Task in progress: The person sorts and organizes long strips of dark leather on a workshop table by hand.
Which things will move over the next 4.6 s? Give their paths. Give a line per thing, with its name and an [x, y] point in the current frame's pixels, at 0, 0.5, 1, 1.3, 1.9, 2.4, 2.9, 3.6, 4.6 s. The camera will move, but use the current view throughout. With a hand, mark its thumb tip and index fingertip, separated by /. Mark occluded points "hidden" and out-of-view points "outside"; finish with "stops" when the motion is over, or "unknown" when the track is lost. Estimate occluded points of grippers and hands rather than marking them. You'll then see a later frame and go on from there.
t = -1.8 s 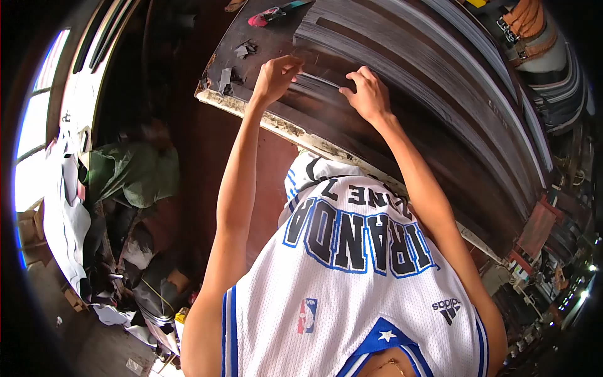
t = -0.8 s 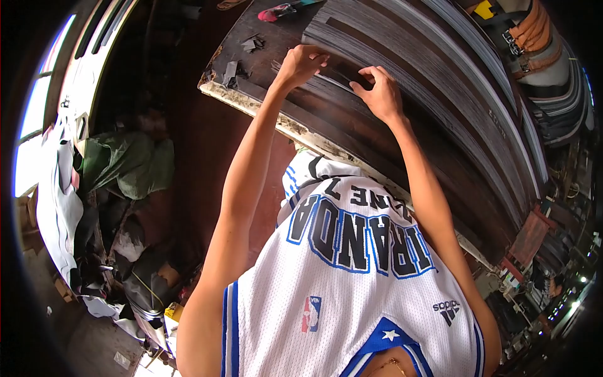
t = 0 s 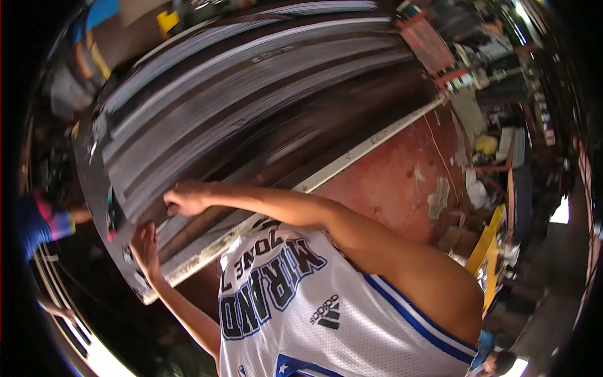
long dark leather strip: [259, 153] [268, 150] [237, 147] [216, 159] [181, 178] [176, 212] [266, 38] [243, 15] [298, 162]
left hand: [149, 224]/[152, 225] [126, 244]/[129, 247] [92, 278]/[93, 279] [75, 315]/[75, 314] [82, 287]/[83, 284] [76, 276]/[76, 274] [110, 68]/[111, 65] [190, 74]/[195, 83] [156, 274]/[156, 278]
right hand: [171, 215]/[174, 207] [192, 217]/[190, 190] [210, 184]/[206, 166] [302, 116]/[299, 103] [385, 84]/[376, 72] [387, 85]/[389, 75] outside outside [432, 71]/[424, 70]

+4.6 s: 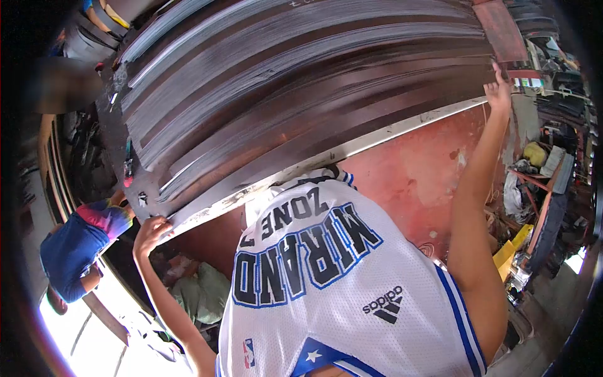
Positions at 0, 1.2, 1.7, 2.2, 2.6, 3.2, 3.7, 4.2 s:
long dark leather strip: [320, 141] [292, 160] [235, 180] [228, 186] [236, 184] [246, 181] stops
left hand: [168, 226]/[169, 229] [172, 227]/[170, 228] [163, 211]/[164, 205] [150, 214]/[155, 206] [168, 216]/[175, 206] [180, 215]/[185, 207] [184, 210]/[187, 205] [185, 209]/[189, 205]
right hand: [499, 69]/[491, 64] [474, 91]/[477, 88] [194, 176]/[190, 168] [184, 197]/[187, 194] [197, 192]/[196, 187] [205, 193]/[203, 186] stops

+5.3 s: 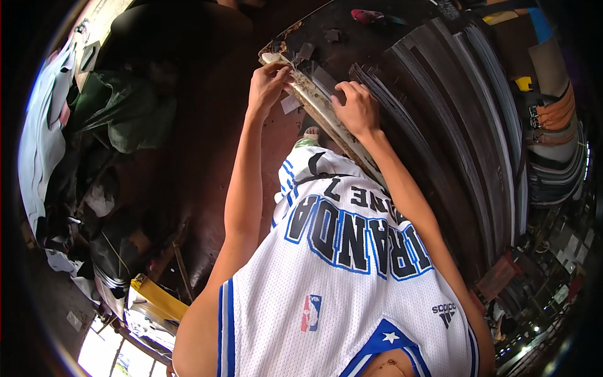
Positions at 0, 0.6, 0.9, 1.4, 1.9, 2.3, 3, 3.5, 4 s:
long dark leather strip: [390, 164] [390, 164] [391, 164] [390, 160] [396, 161] [414, 183] [425, 214] [411, 206] [399, 196]
left hand: [289, 67]/[292, 68] [282, 85]/[287, 85] unknown
right hand: [335, 97]/[339, 89] [336, 99]/[340, 90] [336, 98]/[340, 89] [339, 105]/[346, 94] [396, 175]/[405, 169] [405, 192]/[412, 188] [429, 228]/[432, 224] [433, 251]/[441, 245] [430, 255]/[437, 246]

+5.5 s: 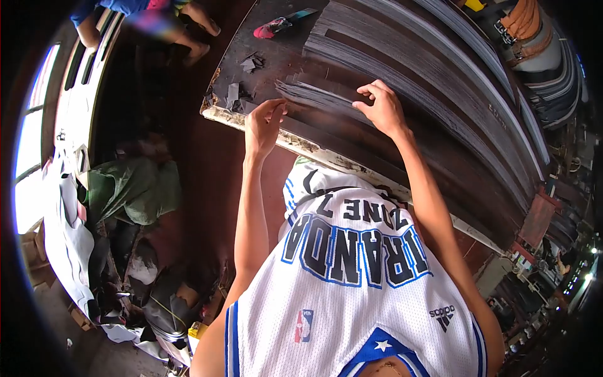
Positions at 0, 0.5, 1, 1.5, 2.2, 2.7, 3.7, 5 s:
bunch of dark leather strips: hidden hidden hidden hidden hidden [423, 152] [411, 140] [412, 142]
left hand: [282, 106]/[284, 102] [313, 100]/[316, 92] [329, 98]/[330, 88] [326, 100]/[329, 90] [328, 101]/[327, 91] [329, 95]/[330, 89] [311, 72]/[308, 72] [296, 78]/[293, 78]
right hand: [356, 105]/[361, 93] [355, 108]/[360, 95] [353, 108]/[358, 95] [350, 106]/[354, 93] [346, 106]/[349, 94] [346, 106]/[350, 93] [326, 91]/[329, 76] [315, 95]/[319, 81]

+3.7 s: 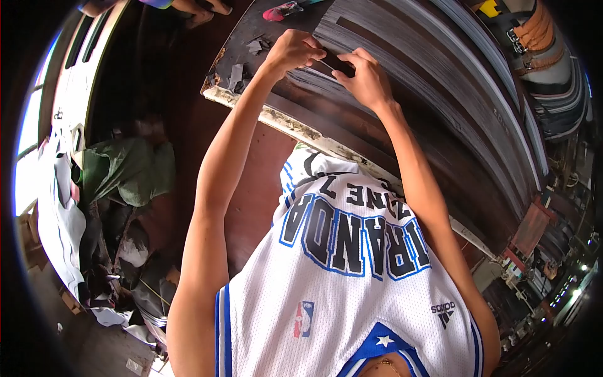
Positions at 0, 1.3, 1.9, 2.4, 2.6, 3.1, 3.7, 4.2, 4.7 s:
bunch of dark leather strips: [419, 130] [420, 132] [420, 129] [420, 128] [421, 131] [436, 136] [413, 131] [389, 160] [370, 161]
left hand: [322, 53]/[319, 53] [307, 58]/[303, 58] [313, 53]/[312, 52] [309, 60]/[309, 56] [312, 55]/[312, 54] [319, 48]/[316, 50] [188, 41]/[190, 39] [149, 65]/[150, 62] [168, 79]/[169, 77]
right hand: [336, 73]/[341, 58] [325, 76]/[329, 62] [327, 71]/[332, 58] [327, 73]/[332, 59] [328, 71]/[333, 57] [356, 90]/[370, 77] [478, 197]/[481, 188] [491, 237]/[495, 230] [472, 237]/[476, 227]

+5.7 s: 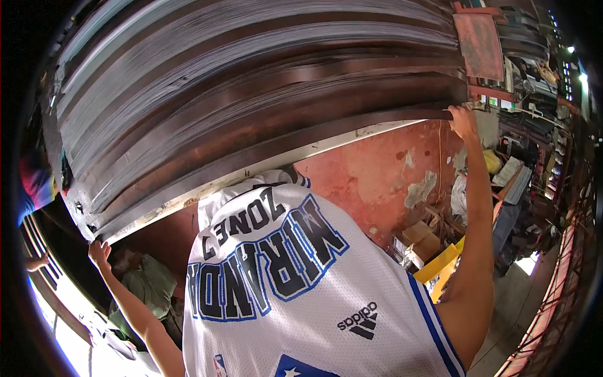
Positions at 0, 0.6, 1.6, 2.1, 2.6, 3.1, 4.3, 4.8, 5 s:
bunch of dark leather strips: [287, 141] [296, 142] [193, 172] [181, 177] [187, 171] [182, 173] [199, 172] [202, 169] [204, 167]
left hand: [96, 240]/[95, 238] [94, 243]/[93, 240] [100, 231]/[102, 231] [98, 218]/[101, 216] [111, 204]/[113, 200] [114, 200]/[114, 192] [116, 193]/[117, 189] [117, 188]/[116, 182] [118, 185]/[114, 180]
right hand: [452, 121]/[451, 109] [432, 117]/[422, 94] [307, 135]/[296, 117] [310, 128]/[299, 107] [276, 139]/[264, 115] [239, 154]/[228, 131] [142, 190]/[136, 185] [132, 192]/[124, 187] [132, 192]/[124, 187]

